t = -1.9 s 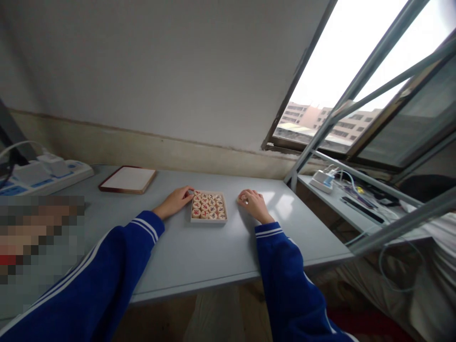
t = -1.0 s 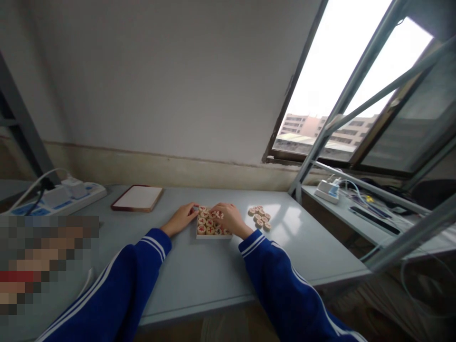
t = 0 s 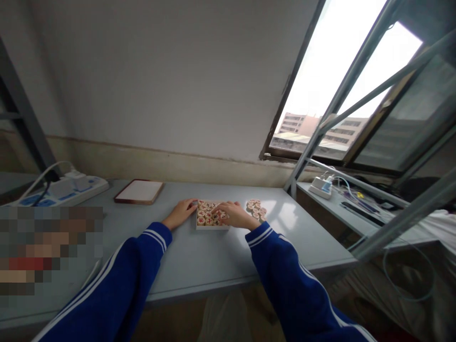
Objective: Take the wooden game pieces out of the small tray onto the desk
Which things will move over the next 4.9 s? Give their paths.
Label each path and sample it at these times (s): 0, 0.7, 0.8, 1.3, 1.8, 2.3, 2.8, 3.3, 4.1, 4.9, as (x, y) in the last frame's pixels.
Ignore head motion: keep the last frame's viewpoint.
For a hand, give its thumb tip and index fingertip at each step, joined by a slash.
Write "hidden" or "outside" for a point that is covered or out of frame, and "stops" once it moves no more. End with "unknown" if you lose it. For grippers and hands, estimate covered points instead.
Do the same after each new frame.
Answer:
round wooden game piece: (217, 213) (218, 209) (232, 209) hidden hidden hidden hidden hidden hidden hidden
round wooden game piece: hidden hidden hidden hidden (211, 216) (248, 214) hidden hidden hidden hidden
round wooden game piece: hidden hidden hidden hidden hidden hidden hidden (200, 201) (249, 199) hidden
right hand: (221, 219)/(212, 212) (220, 214)/(220, 206) (231, 213)/(232, 206) (224, 217)/(219, 213) (215, 222)/(215, 214) (248, 215)/(248, 202) (257, 210)/(252, 202) (206, 207)/(196, 200) (251, 196)/(248, 196) (245, 203)/(244, 203)

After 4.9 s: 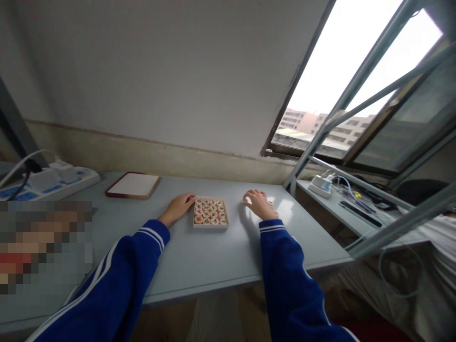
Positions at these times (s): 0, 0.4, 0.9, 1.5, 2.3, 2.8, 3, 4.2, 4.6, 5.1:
round wooden game piece: hidden (207, 206) (234, 203) hidden hidden hidden hidden hidden hidden hidden
round wooden game piece: (199, 219) (199, 219) (199, 219) (199, 217) (266, 200) (270, 200) (268, 201) hidden hidden hidden
right hand: (246, 201)/(244, 200) (218, 208)/(207, 205) (235, 203)/(233, 201) (202, 219)/(194, 216) (266, 201)/(265, 199) (269, 201)/(268, 200) (270, 201)/(268, 198) (218, 206)/(216, 203) (219, 203)/(221, 202) (218, 202)/(219, 200)

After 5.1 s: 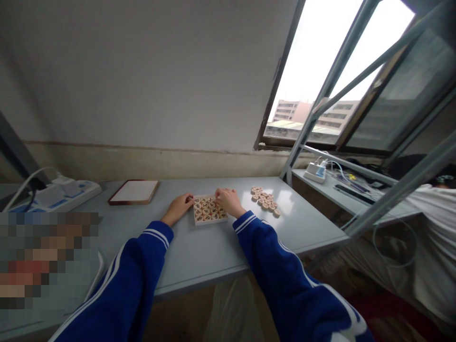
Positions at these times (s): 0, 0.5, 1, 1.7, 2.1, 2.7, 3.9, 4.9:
round wooden game piece: (217, 198) (251, 204) (255, 200) (258, 201) hidden hidden hidden hidden
round wooden game piece: hidden hidden (220, 206) (220, 204) (244, 205) (263, 206) hidden hidden
round wooden game piece: hidden hidden hidden hidden hidden (221, 210) (222, 210) (258, 209)
right hand: (217, 199)/(217, 197) (250, 204)/(249, 202) (253, 200)/(253, 198) (217, 205)/(219, 201) (243, 203)/(243, 203) (262, 205)/(263, 202) (225, 213)/(225, 207) (257, 209)/(260, 208)

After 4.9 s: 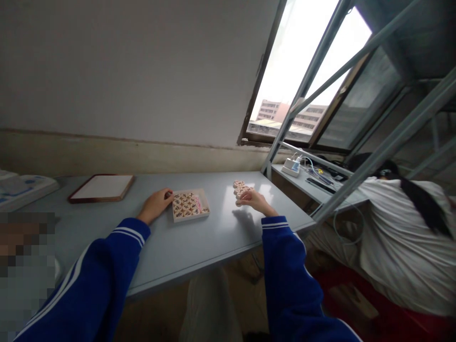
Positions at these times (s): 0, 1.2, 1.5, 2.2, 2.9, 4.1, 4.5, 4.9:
round wooden game piece: (239, 202) (254, 205) (253, 207) (247, 204) (247, 205) hidden hidden hidden
round wooden game piece: (205, 210) (205, 210) (205, 210) (205, 210) (209, 219) (255, 209) (259, 202) (258, 205)
left hand: (174, 195)/(174, 195) (174, 195)/(174, 195) (176, 197)/(172, 188) (180, 203)/(178, 195) (182, 204)/(183, 203) stops
right hand: (238, 203)/(241, 201) (254, 207)/(254, 206) (255, 207)/(255, 202) (247, 202)/(243, 203) (210, 217)/(210, 221) (254, 209)/(256, 208) (260, 202)/(260, 199) (257, 207)/(258, 202)

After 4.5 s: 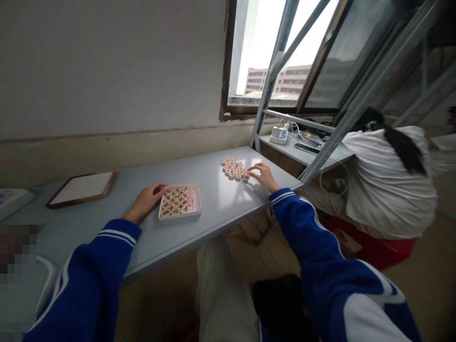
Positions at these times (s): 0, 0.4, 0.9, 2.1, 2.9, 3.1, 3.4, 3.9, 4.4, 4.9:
round wooden game piece: hidden hidden (185, 191) (163, 182) (217, 166) (214, 165) (214, 165) (214, 165) hidden hidden
round wooden game piece: hidden hidden hidden hidden (167, 189) (167, 189) (164, 188) (171, 183) (216, 168) hidden
left hand: (169, 189)/(168, 189) (169, 189)/(168, 189) (168, 189)/(168, 189) (149, 185)/(150, 186) stops
right hand: (247, 174)/(248, 172) (245, 180)/(246, 175) (244, 180)/(245, 170) (167, 185)/(162, 183) (218, 164)/(216, 160) (188, 169)/(182, 163) (169, 190)/(160, 191) (170, 186)/(167, 183) (216, 169)/(214, 169) (172, 196)/(163, 190)

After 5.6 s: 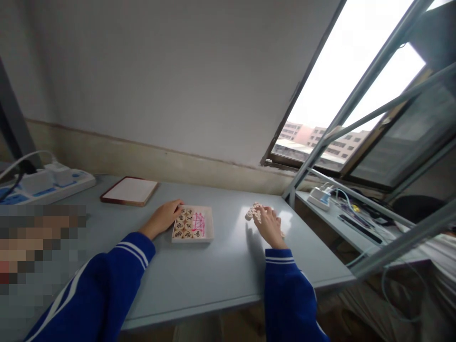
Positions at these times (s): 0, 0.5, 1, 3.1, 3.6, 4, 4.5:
right hand: (256, 219)/(254, 211) (215, 231)/(206, 224) (196, 234)/(192, 232) unknown

